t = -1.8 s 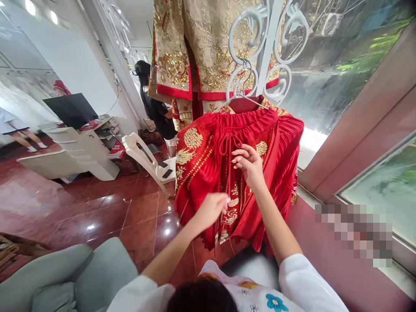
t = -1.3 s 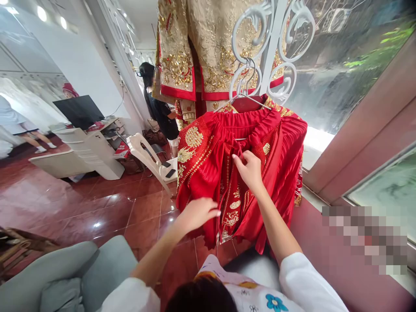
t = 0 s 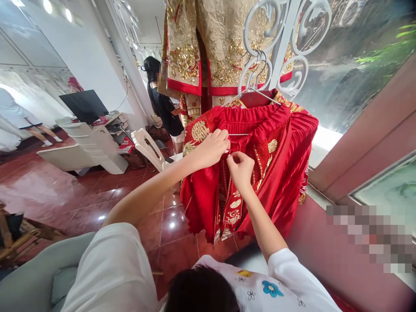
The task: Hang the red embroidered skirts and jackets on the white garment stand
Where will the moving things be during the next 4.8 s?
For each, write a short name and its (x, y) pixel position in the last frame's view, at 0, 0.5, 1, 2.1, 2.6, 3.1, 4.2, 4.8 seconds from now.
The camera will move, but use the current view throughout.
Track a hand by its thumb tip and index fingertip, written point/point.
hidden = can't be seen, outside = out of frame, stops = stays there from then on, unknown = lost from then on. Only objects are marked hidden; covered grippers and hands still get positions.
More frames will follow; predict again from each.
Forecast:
red pleated skirt with gold embroidery: (239, 173) (240, 175) (237, 173) (239, 182) (235, 184) (229, 188) (217, 172) (218, 178)
white wire hanger: (252, 97) (252, 97) (252, 97) (252, 97) (246, 116) (243, 115) (234, 100) (238, 111)
left hand: (224, 147)/(224, 150) (224, 147)/(226, 146) (228, 149)/(229, 150) (225, 135)/(213, 108) (181, 119)/(191, 119) unknown
right hand: (231, 155)/(229, 161) (231, 155)/(229, 158) (235, 171)/(233, 174) (309, 118)/(303, 119) unknown

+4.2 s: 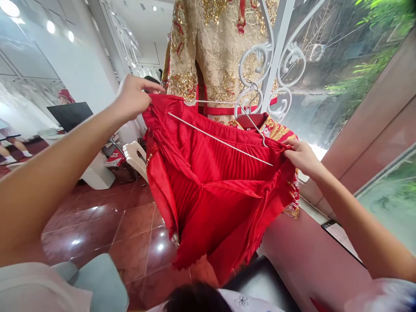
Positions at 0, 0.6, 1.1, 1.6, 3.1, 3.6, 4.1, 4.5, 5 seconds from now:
red pleated skirt with gold embroidery: (218, 191) (218, 197) (221, 196) (226, 199) hidden outside stops
white wire hanger: (231, 121) (234, 130) (232, 131) (227, 133) (239, 152) (239, 152) (227, 135) (270, 112) (318, 277)
left hand: (154, 100)/(161, 92) (190, 135)/(172, 125) unknown
right hand: (283, 156)/(276, 152) (276, 155)/(280, 153) (291, 154)/(285, 154) unknown

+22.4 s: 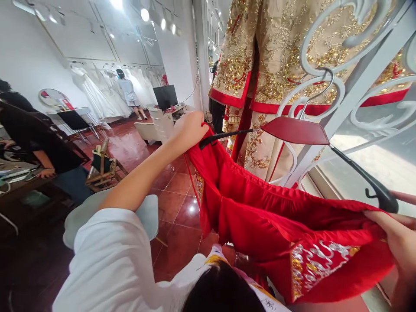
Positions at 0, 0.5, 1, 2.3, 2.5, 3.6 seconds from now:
red skirt with silver and gold floral panels: (280, 230) (268, 227) (273, 231) (266, 223) (262, 217) (255, 201)
left hand: (203, 127)/(202, 129) (188, 117)/(188, 117) (227, 113)/(223, 120) (240, 141)/(241, 145) (232, 157)/(233, 154) (223, 138)/(218, 139)

